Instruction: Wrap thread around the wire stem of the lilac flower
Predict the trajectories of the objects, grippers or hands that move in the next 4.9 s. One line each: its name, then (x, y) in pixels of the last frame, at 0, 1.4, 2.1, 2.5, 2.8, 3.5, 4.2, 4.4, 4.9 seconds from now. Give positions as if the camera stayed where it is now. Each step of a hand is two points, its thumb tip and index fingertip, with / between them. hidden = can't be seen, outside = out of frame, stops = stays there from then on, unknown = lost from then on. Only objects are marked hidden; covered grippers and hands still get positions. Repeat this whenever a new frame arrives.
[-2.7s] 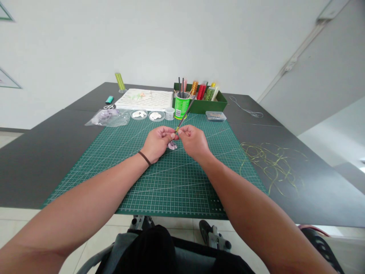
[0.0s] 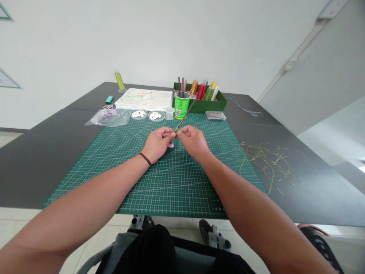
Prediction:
left hand: (178, 134)/(175, 134) (176, 139)/(174, 142) (176, 138)/(177, 141) (180, 137)/(177, 139) (176, 135)/(175, 139) (179, 136)/(177, 140) (179, 139)/(175, 143) (177, 141)/(176, 141) (175, 142)/(171, 140)

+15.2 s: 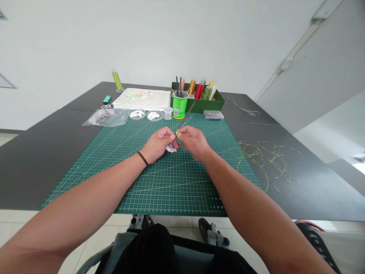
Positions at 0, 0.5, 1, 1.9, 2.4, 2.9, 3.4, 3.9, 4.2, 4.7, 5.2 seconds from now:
left hand: (177, 135)/(174, 140) (178, 135)/(175, 141) (176, 137)/(176, 139) (174, 135)/(173, 137) (174, 135)/(172, 137) (178, 137)/(177, 139) (180, 141)/(173, 139) (176, 144)/(175, 142) (179, 139)/(172, 138) (178, 138)/(174, 137) (174, 134)/(174, 138)

